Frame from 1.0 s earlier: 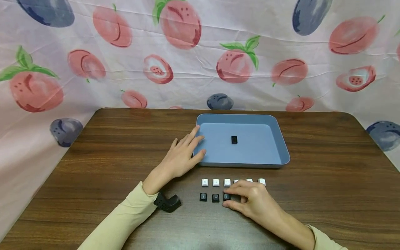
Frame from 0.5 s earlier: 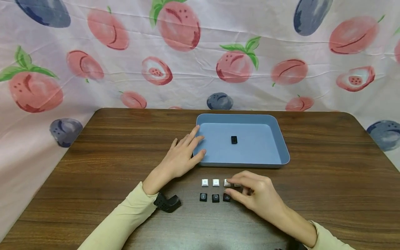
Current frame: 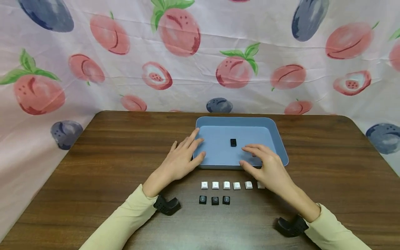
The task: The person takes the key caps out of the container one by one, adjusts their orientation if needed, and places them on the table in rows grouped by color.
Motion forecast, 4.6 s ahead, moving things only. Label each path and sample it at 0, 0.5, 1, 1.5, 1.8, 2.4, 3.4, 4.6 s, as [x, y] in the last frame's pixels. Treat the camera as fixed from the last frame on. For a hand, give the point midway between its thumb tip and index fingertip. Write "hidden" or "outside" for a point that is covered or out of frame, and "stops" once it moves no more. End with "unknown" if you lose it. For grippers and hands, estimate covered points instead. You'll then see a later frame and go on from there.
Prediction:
wide black keycap: [233, 142] [233, 142] [237, 152] [239, 154] [242, 154] [241, 152] [239, 153] [241, 157]
right hand: [233, 156] [226, 146] [228, 155] [231, 154] [233, 154] [232, 151] [231, 153] [235, 159]

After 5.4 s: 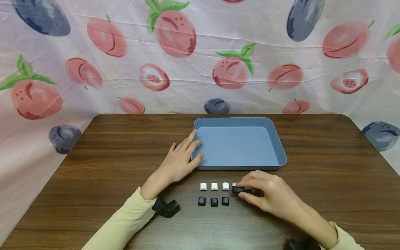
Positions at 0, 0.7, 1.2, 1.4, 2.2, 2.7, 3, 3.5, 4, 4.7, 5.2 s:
wide black keycap: [238, 189] [238, 201] stops
right hand: [231, 190] [231, 201] stops

